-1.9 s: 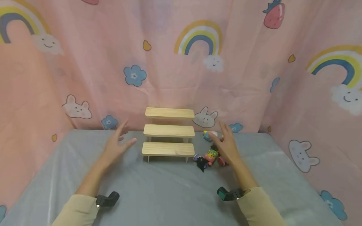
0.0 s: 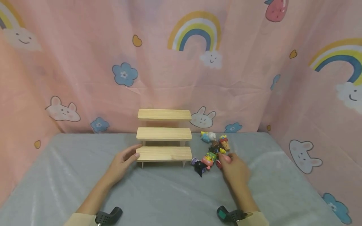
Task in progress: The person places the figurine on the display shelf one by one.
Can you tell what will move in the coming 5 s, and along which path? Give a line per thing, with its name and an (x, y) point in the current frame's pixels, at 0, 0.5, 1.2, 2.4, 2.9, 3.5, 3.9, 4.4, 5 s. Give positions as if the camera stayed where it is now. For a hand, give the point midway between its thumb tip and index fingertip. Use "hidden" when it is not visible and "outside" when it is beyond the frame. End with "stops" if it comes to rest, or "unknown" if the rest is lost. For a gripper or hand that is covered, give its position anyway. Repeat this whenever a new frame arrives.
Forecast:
pink figurine: (223, 161) (229, 157) (236, 154) (239, 156) (236, 155) (235, 156) (234, 152) (229, 154) (229, 154)
right hand: (229, 155) (237, 149) (244, 145) (240, 147) (240, 145) (241, 146) (238, 145) (232, 146) (232, 146)

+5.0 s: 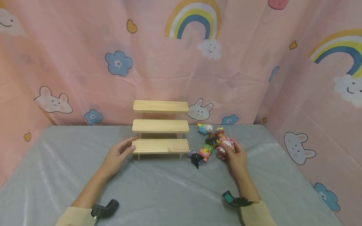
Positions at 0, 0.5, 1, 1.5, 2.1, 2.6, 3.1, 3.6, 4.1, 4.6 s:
pink figurine: (226, 147) (223, 146) (221, 147) (220, 147) (221, 147) (220, 148) (220, 147) (221, 146) (221, 142) (214, 137)
right hand: (229, 139) (226, 141) (225, 142) (224, 143) (224, 143) (224, 142) (224, 142) (225, 141) (224, 138) (216, 134)

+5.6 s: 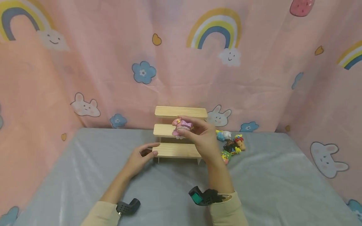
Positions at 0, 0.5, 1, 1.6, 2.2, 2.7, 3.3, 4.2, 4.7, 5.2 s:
pink figurine: (182, 127) (179, 133) (177, 137) (171, 143) (171, 145) (171, 146) (168, 144) stops
right hand: (184, 124) (182, 131) (178, 135) (172, 141) (171, 144) (176, 144) (174, 144) stops

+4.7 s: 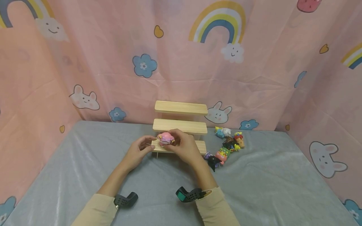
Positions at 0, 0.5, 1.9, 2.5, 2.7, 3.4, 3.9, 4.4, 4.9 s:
dark brown and yellow figurine: (231, 145) (231, 145) (231, 145) (231, 145) (231, 145) (231, 145) (231, 145) (231, 146) (241, 146)
right hand: (170, 140) (171, 140) (199, 128) (235, 148) (240, 147) (243, 147) (236, 147) (237, 147) (243, 145)

